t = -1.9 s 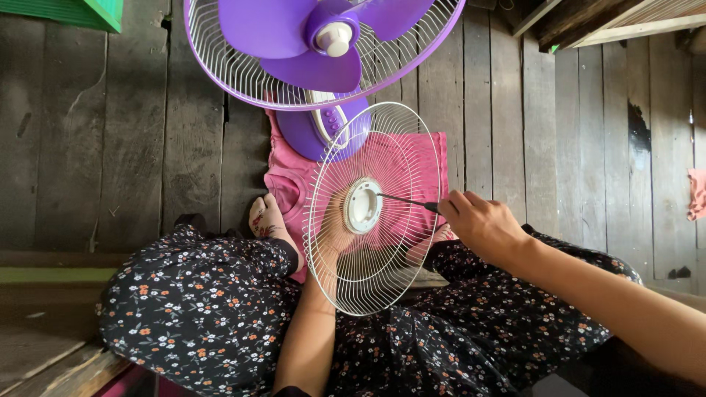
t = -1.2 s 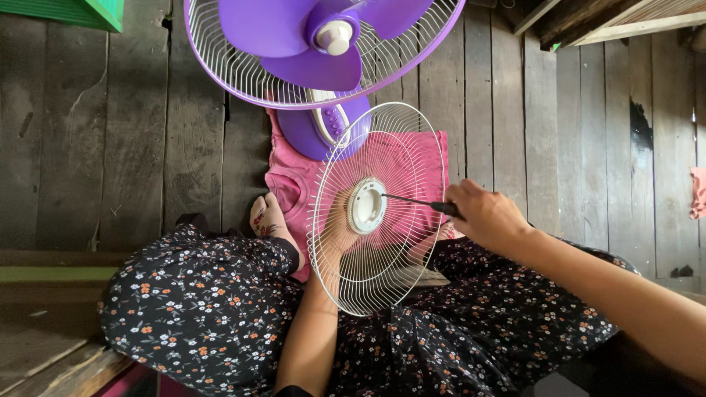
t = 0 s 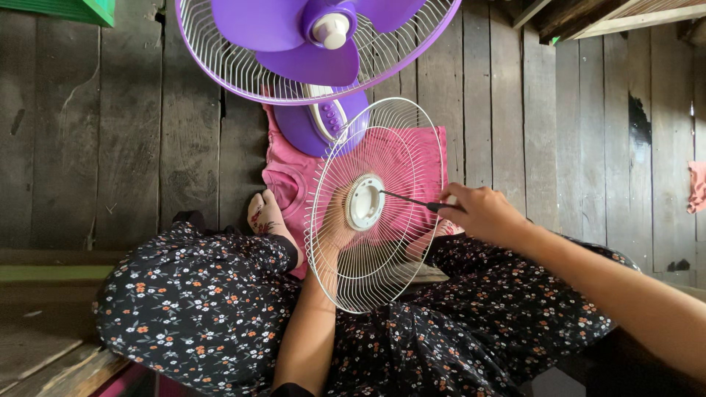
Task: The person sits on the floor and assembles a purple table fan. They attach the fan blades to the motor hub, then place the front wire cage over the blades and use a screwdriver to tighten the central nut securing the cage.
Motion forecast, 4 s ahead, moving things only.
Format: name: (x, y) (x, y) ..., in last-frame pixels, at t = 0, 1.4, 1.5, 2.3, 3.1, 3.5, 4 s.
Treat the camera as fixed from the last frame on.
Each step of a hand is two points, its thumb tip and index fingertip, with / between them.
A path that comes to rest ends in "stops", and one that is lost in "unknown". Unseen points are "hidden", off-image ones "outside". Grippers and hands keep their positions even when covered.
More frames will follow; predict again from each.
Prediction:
black-handled screwdriver: (430, 205) (429, 202) (428, 202) (440, 197) (472, 205) (483, 180) (481, 156)
left hand: (357, 183)/(371, 178) (352, 184)/(367, 178) (352, 187)/(366, 180) (353, 185)/(369, 180) (343, 193)/(367, 181) (354, 189)/(377, 184) (334, 192)/(362, 183)
right hand: (442, 211)/(446, 202) (453, 215)/(442, 199) (452, 216)/(441, 201) (460, 209)/(457, 192) (447, 223)/(455, 222) (463, 197)/(470, 186) (461, 163)/(464, 161)

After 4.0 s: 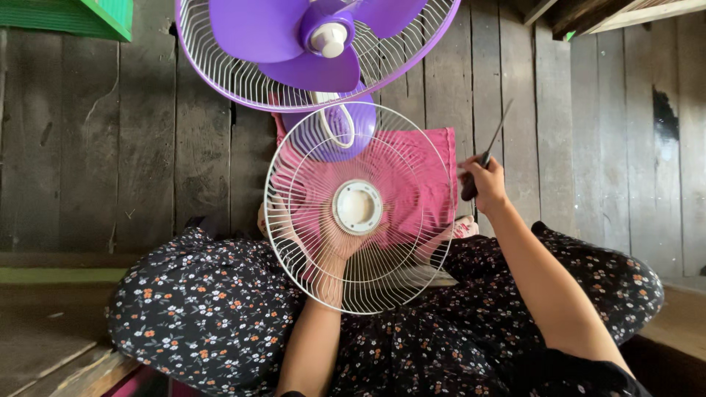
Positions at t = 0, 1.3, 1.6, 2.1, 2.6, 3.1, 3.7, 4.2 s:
white wire fan cage: (359, 207) (338, 203) (341, 208) (355, 216) (368, 216) stops
black-handled screwdriver: (485, 157) (406, 164) (430, 169) (472, 168) (407, 196) (401, 205) (396, 203) (391, 204)
left hand: (333, 196)/(361, 186) (319, 188)/(349, 182) (312, 191)/(343, 184) (331, 202)/(360, 196) (346, 198)/(374, 193) (342, 200)/(368, 195) (347, 196)/(371, 192) (349, 198)/(371, 194)
right hand: (465, 164)/(468, 161) (406, 173)/(409, 169) (423, 172)/(423, 177) (453, 171)/(451, 169) (395, 215)/(394, 209) (394, 219)/(396, 209) (394, 218)/(397, 201) (395, 216)/(396, 196)

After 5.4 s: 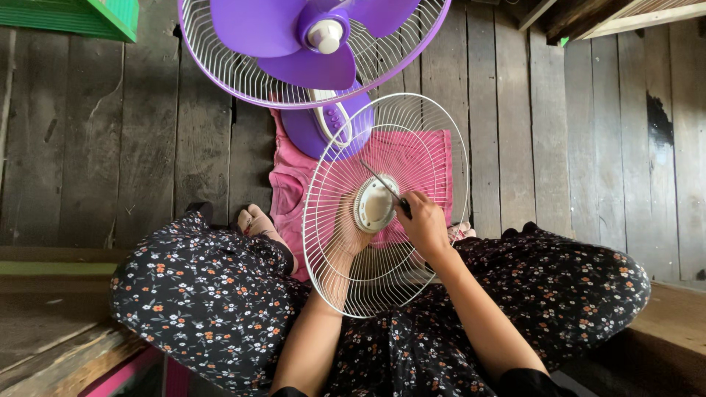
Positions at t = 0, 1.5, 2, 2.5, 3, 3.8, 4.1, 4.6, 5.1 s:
white wire fan cage: (378, 204) (379, 203) (363, 195) (365, 197) (365, 198) stops
black-handled screwdriver: (397, 198) (406, 202) (451, 193) (441, 205) (436, 206) (432, 209) (432, 209) (433, 212) (434, 215)
left hand: (357, 190)/(380, 188) (354, 188)/(381, 186) (340, 181)/(364, 174) (343, 182)/(363, 176) (344, 183)/(364, 176) (355, 186)/(369, 177) (358, 188)/(371, 178) (368, 195)/(374, 181) (368, 194)/(375, 179)
right hand: (397, 207)/(403, 204) (399, 208)/(407, 200) (444, 207)/(444, 186) (456, 217)/(463, 204) (452, 216)/(457, 204) (449, 222)/(457, 202) (447, 219)/(454, 205) (447, 223)/(456, 210) (454, 229)/(464, 211)

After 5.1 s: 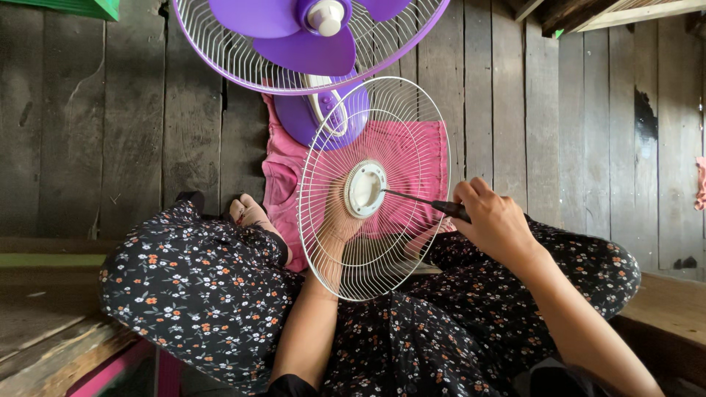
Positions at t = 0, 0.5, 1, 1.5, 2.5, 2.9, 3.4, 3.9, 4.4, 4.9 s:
white wire fan cage: (367, 189) (367, 188) (368, 187) (368, 188) (371, 190) (376, 194) (374, 193) (372, 193) (374, 192) (378, 198)
black-handled screwdriver: (432, 204) (432, 205) (432, 207) (432, 210) (431, 216) (434, 213) (434, 219) (436, 217) stops
left hand: (365, 182)/(373, 167) (357, 178)/(368, 166) (355, 177)/(369, 168) (352, 174)/(368, 167) (355, 177)/(372, 170) (360, 178)/(377, 173) (357, 179)/(375, 174) (357, 175)/(375, 171) (357, 174)/(378, 171) (369, 183)/(384, 176)
right hand: (452, 218)/(463, 200) (445, 219)/(458, 201) (446, 218)/(455, 207) (445, 223)/(457, 214) (448, 229)/(451, 220) (454, 229)/(458, 214) (450, 232)/(455, 221) (451, 235)/(462, 224) (450, 244)/(461, 221) (457, 231)/(461, 216)

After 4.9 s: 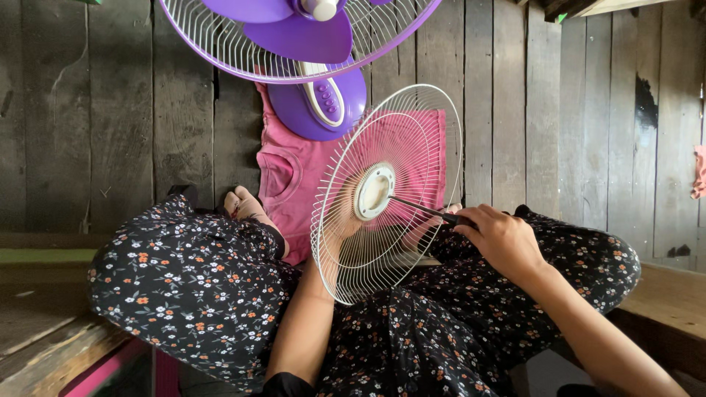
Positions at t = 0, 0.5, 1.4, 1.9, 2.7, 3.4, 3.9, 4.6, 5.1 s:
right hand: (458, 227)/(462, 211) (460, 231)/(469, 217) (460, 232)/(461, 213) (459, 233)/(455, 224) (459, 229)/(455, 214) (457, 234)/(454, 214) (463, 231)/(465, 230) (454, 243)/(452, 226) (459, 244)/(460, 222)

